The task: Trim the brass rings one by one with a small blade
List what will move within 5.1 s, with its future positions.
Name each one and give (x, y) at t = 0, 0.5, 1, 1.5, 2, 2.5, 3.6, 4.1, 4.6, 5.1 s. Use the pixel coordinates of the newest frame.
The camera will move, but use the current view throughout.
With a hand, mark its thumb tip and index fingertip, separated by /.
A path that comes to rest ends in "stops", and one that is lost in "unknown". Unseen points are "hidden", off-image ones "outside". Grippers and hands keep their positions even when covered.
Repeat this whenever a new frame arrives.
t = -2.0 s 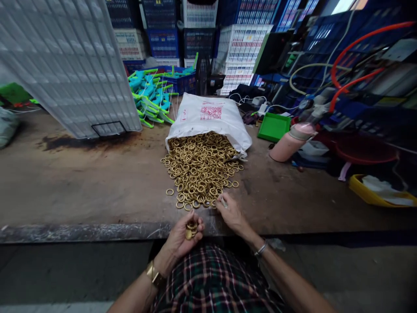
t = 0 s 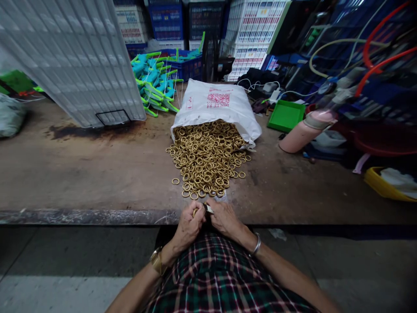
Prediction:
small blade with white handle: (209, 209) (207, 194) (209, 189) (214, 192) (213, 197) (214, 199) (215, 198) (219, 199) (216, 201) (225, 197)
handful of brass rings: hidden (190, 224) (188, 219) (187, 212) hidden hidden (185, 236) hidden hidden hidden
left hand: (205, 207)/(203, 215) (193, 202)/(197, 212) (194, 202)/(196, 201) (193, 194)/(193, 198) (200, 199)/(199, 203) (206, 204)/(204, 209) (194, 231)/(189, 239) (201, 232)/(194, 238) unknown
right hand: (212, 213)/(206, 209) (208, 196)/(205, 192) (214, 193)/(207, 190) (204, 191)/(206, 198) (204, 197)/(206, 204) (206, 196)/(208, 204) (217, 200)/(213, 198) (216, 201)/(216, 195) (221, 203)/(215, 198) (222, 199)/(219, 199)

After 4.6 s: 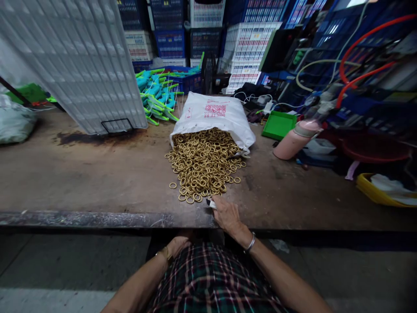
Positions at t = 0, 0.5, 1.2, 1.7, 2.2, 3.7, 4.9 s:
small blade with white handle: (212, 204) (220, 201) (220, 205) (216, 205) (213, 212) (197, 200) (207, 199)
brass ring: hidden (213, 200) (208, 210) (207, 211) (206, 211) (188, 218) hidden
right hand: (217, 206)/(211, 202) (218, 202)/(214, 203) (210, 207)/(215, 213) (208, 206)/(211, 213) (212, 213)/(210, 217) (203, 201)/(198, 198) (200, 200)/(202, 205)

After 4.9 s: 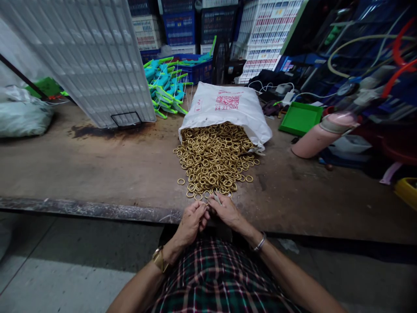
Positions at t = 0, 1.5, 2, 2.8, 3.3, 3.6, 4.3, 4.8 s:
small blade with white handle: (217, 198) (209, 196) (217, 203) (217, 200) (217, 200) (210, 209) (207, 200) (202, 195)
left hand: (206, 204)/(207, 212) (196, 207)/(198, 206) (200, 204)/(197, 207) (207, 205)/(206, 210) (204, 205)/(204, 213) (204, 205)/(203, 212) (199, 210)/(202, 220) (187, 207)/(188, 213)
right hand: (210, 199)/(211, 204) (210, 198)/(210, 194) (215, 204)/(212, 202) (208, 200)/(211, 209) (210, 200)/(211, 208) (212, 212)/(208, 212) (208, 203)/(207, 201) (206, 199)/(204, 196)

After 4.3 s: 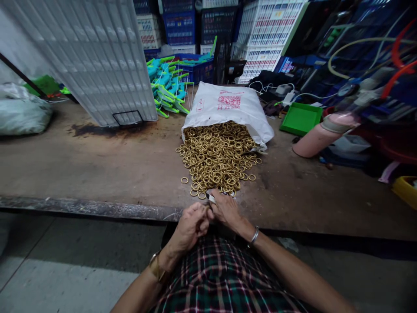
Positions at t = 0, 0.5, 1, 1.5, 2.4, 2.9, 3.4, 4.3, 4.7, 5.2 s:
small blade with white handle: (211, 198) (206, 194) (220, 194) (218, 196) (212, 205) (211, 204) (194, 193) (210, 190) (217, 193) (219, 194)
brass ring: hidden (203, 198) (210, 202) (208, 203) (207, 203) (210, 211) hidden hidden hidden hidden
brass ring: hidden hidden hidden hidden hidden hidden hidden (199, 194) (206, 199) (208, 200)
left hand: (206, 207)/(208, 217) (192, 205)/(193, 211) (205, 203)/(206, 202) (208, 202)/(207, 208) (206, 202)/(206, 210) (211, 211)/(210, 222) (186, 205)/(188, 206) (199, 195)/(197, 190) (206, 197)/(205, 201) (208, 200)/(208, 203)
right hand: (212, 201)/(210, 199) (210, 197)/(208, 194) (212, 200)/(210, 199) (208, 198)/(211, 205) (215, 209)/(209, 210) (214, 209)/(210, 209) (200, 196)/(194, 191) (203, 190)/(203, 195) (207, 194)/(211, 200) (209, 195)/(212, 202)

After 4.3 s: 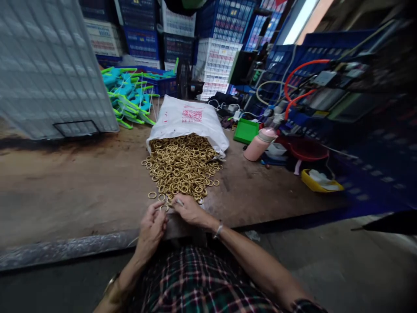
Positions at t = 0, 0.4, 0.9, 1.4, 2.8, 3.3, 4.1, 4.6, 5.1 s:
small blade with white handle: (179, 202) (186, 204) (188, 204) (189, 206) (180, 219) (165, 212) (177, 205) (182, 208) (182, 210)
handful of brass rings: hidden hidden hidden hidden hidden (151, 245) (154, 236) hidden hidden
brass ring: (168, 208) (175, 212) (177, 213) (179, 214) (173, 218) hidden hidden hidden hidden
brass ring: hidden hidden hidden hidden hidden hidden (170, 211) (175, 222) (172, 217)
left hand: (168, 209)/(166, 205) (175, 211)/(175, 214) (177, 213)/(178, 216) (178, 214)/(178, 220) (175, 219)/(174, 229) (153, 222)/(155, 230) (160, 217)/(160, 219) (174, 222)/(179, 217) (175, 219)/(175, 225)
right hand: (173, 203)/(173, 209) (176, 207)/(181, 212) (178, 208)/(182, 214) (179, 210)/(181, 215) (182, 221)/(178, 223) (168, 214)/(165, 208) (173, 211)/(173, 213) (175, 223)/(176, 220) (175, 214)/(179, 220)

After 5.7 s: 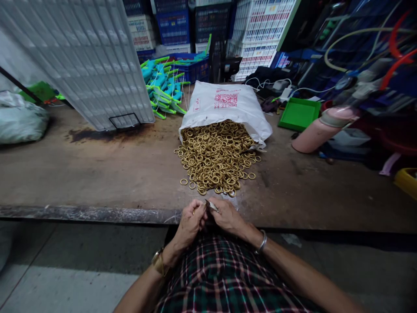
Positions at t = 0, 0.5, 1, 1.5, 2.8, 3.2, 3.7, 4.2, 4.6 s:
small blade with white handle: (212, 205) (211, 206) (235, 191) (254, 174) (221, 201) (219, 204) (213, 212) (212, 204) (201, 193)
handful of brass rings: hidden hidden (204, 224) (200, 220) hidden hidden hidden hidden (192, 224)
brass ring: (251, 176) (251, 176) (251, 176) hidden (210, 206) (209, 208) (208, 210) (216, 214) hidden
left hand: (206, 205)/(205, 212) (207, 204)/(205, 212) (210, 207)/(214, 218) (205, 206)/(206, 208) (209, 208)/(211, 213) (210, 208)/(211, 216) (207, 206)/(208, 213) (213, 214)/(212, 222) (197, 207)/(198, 214)
right hand: (212, 208)/(210, 212) (214, 212)/(208, 212) (236, 193)/(231, 190) (251, 174)/(253, 172) (211, 199)/(214, 211) (209, 203)/(213, 211) (216, 216)/(211, 216) (214, 210)/(212, 207) (206, 196)/(200, 190)

